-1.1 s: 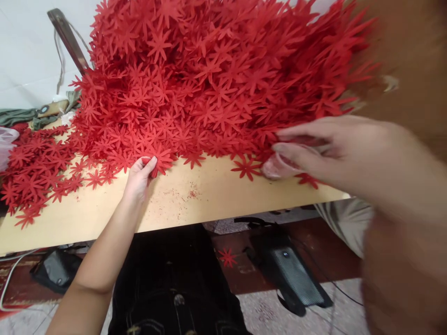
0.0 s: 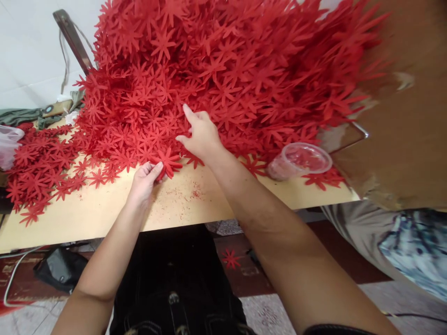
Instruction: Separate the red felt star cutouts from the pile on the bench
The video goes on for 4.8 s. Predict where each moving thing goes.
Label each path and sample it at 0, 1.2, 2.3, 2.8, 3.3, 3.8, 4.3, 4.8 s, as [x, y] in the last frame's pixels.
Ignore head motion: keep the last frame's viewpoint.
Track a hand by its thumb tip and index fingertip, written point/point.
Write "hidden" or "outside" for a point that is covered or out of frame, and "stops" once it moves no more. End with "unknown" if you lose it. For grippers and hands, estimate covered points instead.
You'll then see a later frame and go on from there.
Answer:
small stack of red felt stars: [168, 162] [157, 146] [182, 172] [173, 177] [168, 176] [164, 179] [161, 173] [171, 162]
left hand: [167, 161]/[162, 168] [154, 135]/[146, 134] [180, 164]/[183, 150] [171, 169]/[173, 154] [166, 166]/[167, 152] [150, 155]/[175, 153] [148, 156]/[169, 164] [172, 155]/[168, 151]
right hand: [179, 137]/[178, 115] [192, 131]/[198, 133] [208, 198]/[195, 175] unknown

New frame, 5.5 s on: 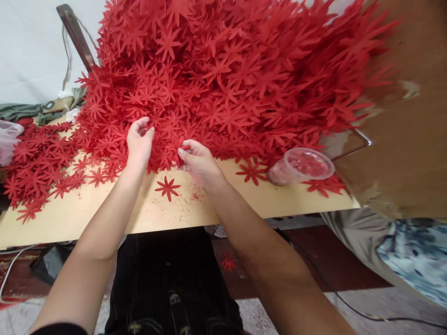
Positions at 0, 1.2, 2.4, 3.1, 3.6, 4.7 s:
left hand: [153, 128]/[149, 121] [184, 143]/[180, 145] [186, 152]/[184, 150] [150, 133]/[146, 120] [175, 141]/[171, 148] unknown
right hand: [171, 146]/[181, 148] [176, 138]/[184, 158] [185, 136]/[181, 162] [171, 152]/[179, 161] [170, 157]/[174, 162] [172, 154]/[181, 170]

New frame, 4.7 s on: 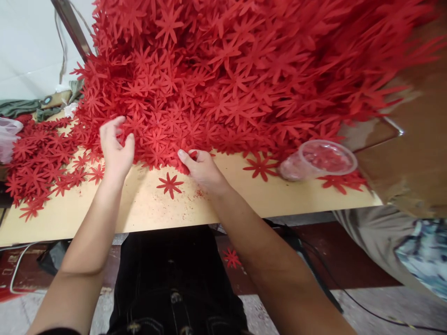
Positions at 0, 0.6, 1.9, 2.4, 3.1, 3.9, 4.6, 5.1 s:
small stack of red felt stars: [182, 156] [178, 158] [171, 153] [159, 147] [158, 149] [151, 151] [135, 145] [128, 140]
right hand: [174, 149]/[184, 166] [169, 161]/[173, 162] [172, 154]/[177, 158] [170, 135]/[170, 123] [165, 139]/[173, 142] [152, 150]/[160, 153] [162, 157]/[165, 152] [167, 189]/[169, 187]

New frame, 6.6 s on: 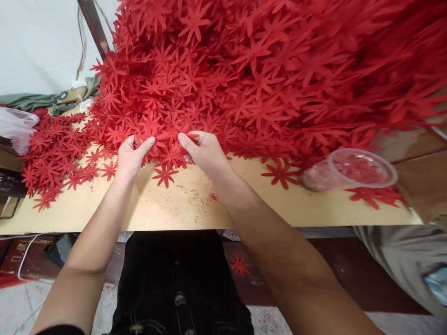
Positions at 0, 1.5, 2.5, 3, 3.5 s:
left hand: [157, 139]/[145, 147] [168, 134]/[158, 147] [163, 133]/[156, 149] [142, 136]/[138, 133] [99, 178]/[99, 172]
right hand: [172, 133]/[180, 147] [181, 124]/[185, 126] [156, 145]/[158, 141] [184, 138]/[195, 112] [168, 176]/[164, 171]

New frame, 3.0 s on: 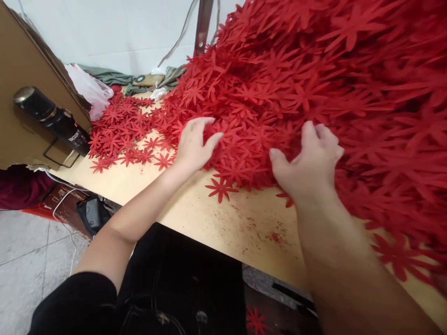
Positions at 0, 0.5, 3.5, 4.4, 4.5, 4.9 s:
bunch of red felt stars: hidden hidden [272, 168] [251, 168] [260, 168] [256, 164]
left hand: [219, 133]/[215, 129] [150, 159]/[150, 153] [270, 115]/[260, 95] [273, 178]/[256, 160] unknown
right hand: [267, 152]/[298, 126] [225, 186]/[220, 178] [314, 157]/[261, 132] unknown

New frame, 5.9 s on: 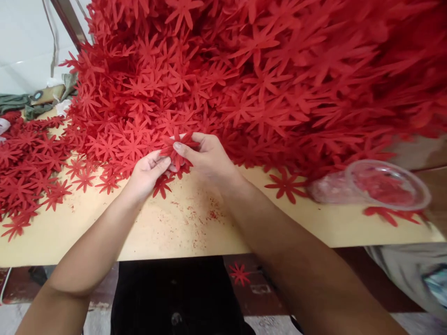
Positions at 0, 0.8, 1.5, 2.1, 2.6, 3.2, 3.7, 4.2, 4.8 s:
bunch of red felt stars: [177, 150] [177, 156] [182, 155] [173, 160] [172, 162] [172, 162] [206, 152] [178, 164] [173, 154]
left hand: [177, 156]/[174, 160] [178, 158]/[162, 169] [176, 163]/[167, 159] [166, 158]/[164, 164] [161, 156]/[157, 158] [164, 156]/[160, 162] [161, 158]/[160, 143] [180, 152]/[178, 156] [168, 148]/[160, 157]
right hand: [167, 147]/[166, 149] [175, 150]/[175, 147] [188, 133]/[192, 141] [165, 163]/[175, 156] [174, 158]/[181, 150] [171, 156]/[173, 152] [192, 144]/[201, 145] [169, 163]/[172, 161] [178, 149]/[186, 161]

